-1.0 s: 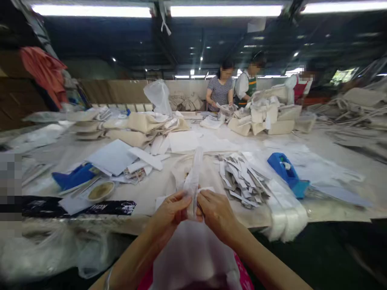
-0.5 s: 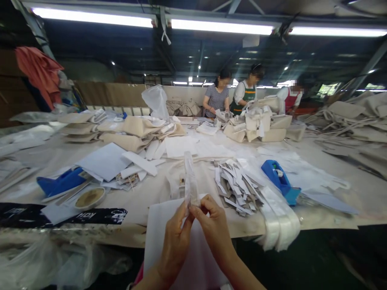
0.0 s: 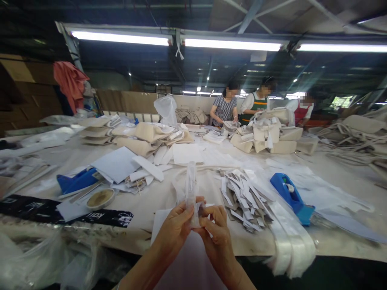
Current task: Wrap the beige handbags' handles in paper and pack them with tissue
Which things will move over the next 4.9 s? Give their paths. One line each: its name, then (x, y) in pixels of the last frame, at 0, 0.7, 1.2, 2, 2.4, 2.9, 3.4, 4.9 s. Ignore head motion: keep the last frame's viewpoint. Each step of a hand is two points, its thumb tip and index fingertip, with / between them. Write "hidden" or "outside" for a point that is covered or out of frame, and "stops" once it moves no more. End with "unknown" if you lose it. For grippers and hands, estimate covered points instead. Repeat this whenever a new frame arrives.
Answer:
strap in translucent sleeve: (191, 193) (193, 201) (182, 212) (200, 225) (201, 222) (201, 227) (197, 230) (202, 227)
left hand: (195, 205)/(202, 200) (193, 215)/(199, 203) (190, 231)/(197, 224) (207, 237)/(206, 226) (204, 218)/(209, 226) (205, 212)/(210, 222) (202, 210)/(205, 223) (184, 233)/(189, 229)
right hand: (197, 222)/(197, 230) (191, 225)/(184, 224) (187, 251)/(178, 252) (196, 257)/(189, 240) (196, 257)/(193, 248) (199, 248)/(195, 246) (196, 246)/(195, 244) (204, 246)/(201, 244)

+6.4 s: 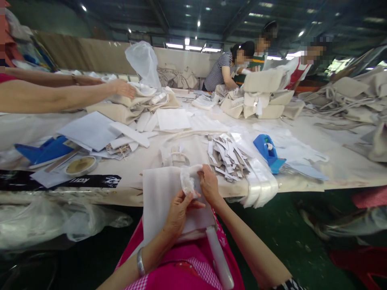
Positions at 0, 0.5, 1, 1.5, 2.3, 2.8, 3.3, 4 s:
beige handbag covered in white wrap: (174, 203) (164, 208) stops
strap in translucent sleeve: (188, 184) (192, 188) (195, 203) (184, 205) (184, 201) (183, 207) (183, 207) (182, 210)
left hand: (193, 192)/(195, 192) (194, 194)/(196, 195) (193, 195)/(194, 191) (179, 202)/(185, 204) (188, 209)/(189, 204) (187, 203)/(190, 201) (185, 202)/(190, 209) (184, 205)/(189, 209)
right hand: (200, 172)/(198, 174) (220, 221)/(205, 214) (202, 219)/(197, 219) (187, 218)/(183, 215) (186, 214)/(186, 217) (201, 205)/(198, 213) (236, 160)/(230, 154) (229, 156)/(231, 158)

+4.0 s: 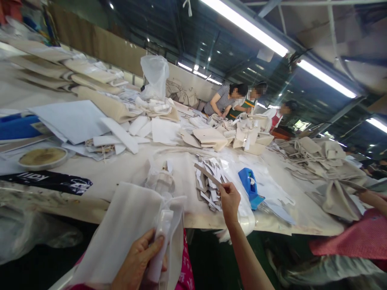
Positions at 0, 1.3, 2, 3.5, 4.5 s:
strap in translucent sleeve: (161, 240) (158, 241) (155, 241) (151, 258) (142, 261)
white paper strip: (209, 176) (180, 232) (163, 227) (147, 231) (143, 239)
left hand: (166, 234)/(168, 240) (159, 233)/(159, 224) (155, 235)/(161, 245) (159, 232)/(161, 243) (153, 235)/(158, 234)
right hand: (220, 185)/(221, 187) (189, 230)/(192, 236) (163, 228)/(168, 234) (157, 224)/(152, 226) (140, 244)/(143, 245)

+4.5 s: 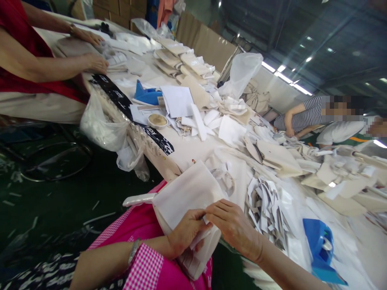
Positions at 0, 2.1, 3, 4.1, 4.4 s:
strap in translucent sleeve: (201, 234) (208, 225) (211, 227) (209, 226) (216, 228)
white paper strip: (206, 218) (224, 225) (218, 226) (221, 221) (226, 220)
left hand: (216, 222)/(215, 222) (228, 236)/(214, 220) (222, 231)/(216, 224) (223, 232)/(222, 221) (221, 230)/(222, 219)

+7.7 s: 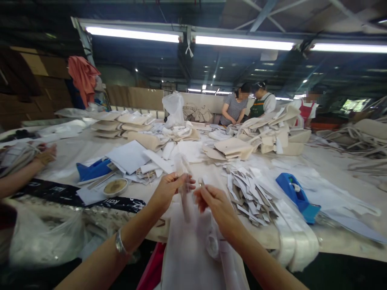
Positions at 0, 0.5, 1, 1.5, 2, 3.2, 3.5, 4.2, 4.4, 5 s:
strap in translucent sleeve: (184, 181) (191, 182) (197, 188) (201, 181) (194, 182) (191, 204) (194, 210) (192, 207) (195, 215) (192, 230)
left hand: (189, 175)/(191, 178) (192, 184)/(197, 179) (195, 189)/(202, 185) (200, 199)/(201, 190) (201, 199)/(204, 190) (198, 221)/(201, 217) (193, 217)/(201, 222) unknown
right hand: (198, 184)/(194, 192) (196, 192)/(196, 197) (203, 196)/(194, 195) (201, 198)/(205, 208) (197, 214)/(199, 217) (190, 254)/(187, 240) (193, 251)/(193, 259) (198, 258)/(198, 255) (199, 246)/(194, 255) (190, 266)/(187, 259)

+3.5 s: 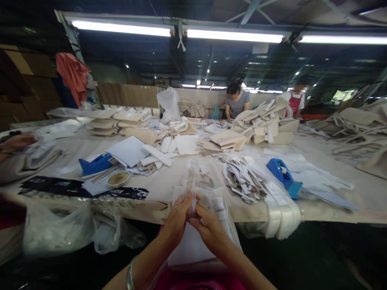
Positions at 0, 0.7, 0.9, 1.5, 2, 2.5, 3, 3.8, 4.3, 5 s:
strap in translucent sleeve: (192, 187) (190, 185) (193, 190) (191, 203) (193, 199) (192, 205) (189, 206) (187, 200) (187, 201) (189, 197)
right hand: (193, 218)/(193, 223) (197, 223)/(197, 220) (198, 213)/(194, 220) (191, 231)/(189, 226) (192, 230)/(189, 225) unknown

